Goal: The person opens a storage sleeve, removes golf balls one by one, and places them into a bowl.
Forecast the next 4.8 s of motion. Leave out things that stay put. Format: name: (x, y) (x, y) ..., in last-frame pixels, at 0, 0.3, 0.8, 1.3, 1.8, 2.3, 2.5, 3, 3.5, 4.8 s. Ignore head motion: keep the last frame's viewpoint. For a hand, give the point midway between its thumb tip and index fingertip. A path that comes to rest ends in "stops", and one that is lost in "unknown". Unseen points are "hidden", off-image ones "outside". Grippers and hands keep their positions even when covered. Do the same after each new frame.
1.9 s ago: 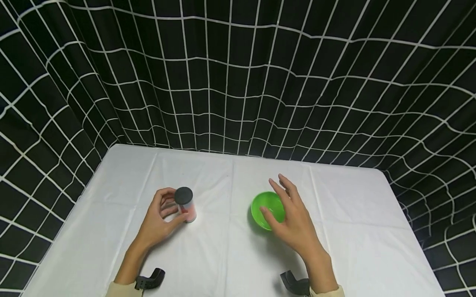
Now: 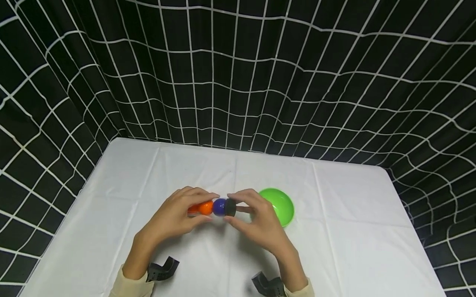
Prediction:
clear plastic storage sleeve: (207, 207) (203, 207) (202, 211) (200, 208) (199, 211) (199, 209) (197, 205) (189, 197) (192, 197) (193, 195)
black round cap: (231, 207) (226, 210) (226, 213) (224, 210) (224, 214) (223, 209) (227, 200) (226, 203) (224, 206) (227, 207)
blue golf ball: (219, 207) (216, 208) (215, 212) (214, 209) (213, 213) (212, 209) (208, 204) (200, 195) (205, 195) (207, 193)
orange golf ball: (206, 207) (201, 207) (201, 211) (199, 209) (197, 210) (196, 209) (192, 205) (185, 198) (189, 197) (190, 195)
orange golf ball: (193, 210) (188, 210) (187, 212) (186, 211) (184, 211) (184, 210) (179, 208) (172, 204) (175, 201) (177, 199)
left hand: (227, 203) (224, 203) (224, 207) (221, 204) (219, 208) (220, 205) (216, 200) (209, 194) (211, 193) (213, 191)

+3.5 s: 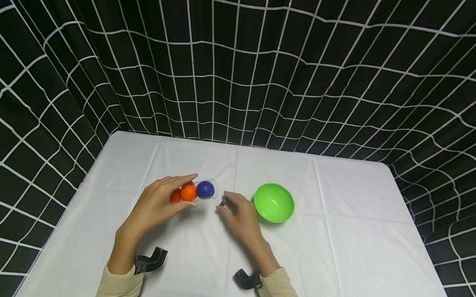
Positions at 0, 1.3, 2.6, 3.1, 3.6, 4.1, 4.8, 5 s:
blue golf ball: (205, 190) (207, 189) (209, 190) (213, 191) (222, 193) (237, 188) (263, 190) (269, 190)
orange golf ball: (189, 192) (190, 190) (192, 190) (195, 190) (205, 190) (196, 190) (196, 188) (193, 188)
orange golf ball: (175, 196) (177, 194) (178, 193) (183, 193) (188, 193) (182, 194) (183, 194) hidden
right hand: (233, 195) (236, 195) (239, 187) (235, 189) (235, 189) (248, 185) (271, 185) (275, 186)

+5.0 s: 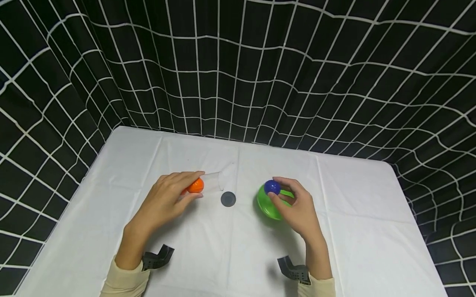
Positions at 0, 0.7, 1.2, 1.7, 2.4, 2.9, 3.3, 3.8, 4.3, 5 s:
blue golf ball: (272, 188) (282, 192) (281, 194) (278, 194) (268, 198) stops
orange golf ball: (196, 185) (193, 185) (194, 181) (194, 182) (196, 183) (197, 185) (197, 184) (211, 187) (228, 190) (243, 187)
orange golf ball: hidden hidden hidden hidden (182, 188) (187, 186) (190, 185) (195, 183) (209, 186) (182, 187)
right hand: (278, 184) (287, 187) (286, 189) (283, 190) (274, 184) (246, 188) (239, 188) (238, 186) (239, 185) (253, 184)

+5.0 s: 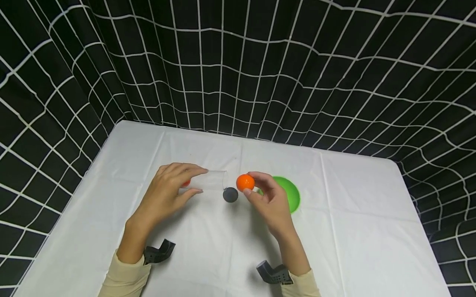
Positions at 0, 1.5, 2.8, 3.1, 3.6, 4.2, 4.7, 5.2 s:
clear plastic storage sleeve: (201, 180) (202, 179) (206, 182) (208, 182) stops
orange golf ball: (245, 183) (287, 187) (286, 200) stops
orange golf ball: (184, 182) (185, 182) (190, 184) (192, 185) (192, 182) (192, 179) (202, 182) (233, 189)
left hand: (218, 177) (218, 178) (223, 181) stops
right hand: (255, 180) (292, 185) (287, 183) (280, 183) (261, 184) (249, 187) (245, 187) (245, 186)

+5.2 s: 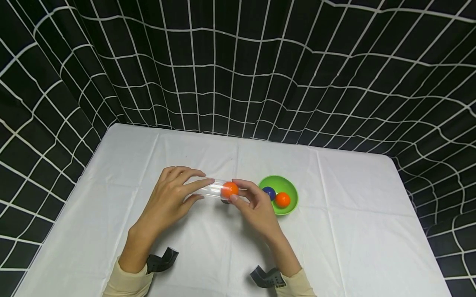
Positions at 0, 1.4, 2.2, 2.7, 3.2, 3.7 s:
clear plastic storage sleeve: (207, 186) (201, 184) (202, 183) (201, 183) stops
orange golf ball: (230, 191) (277, 183) (279, 186) (275, 189) stops
left hand: (221, 185) (219, 182) (217, 181) stops
right hand: (241, 187) (282, 179) (286, 181) (289, 179) (296, 178) (297, 178)

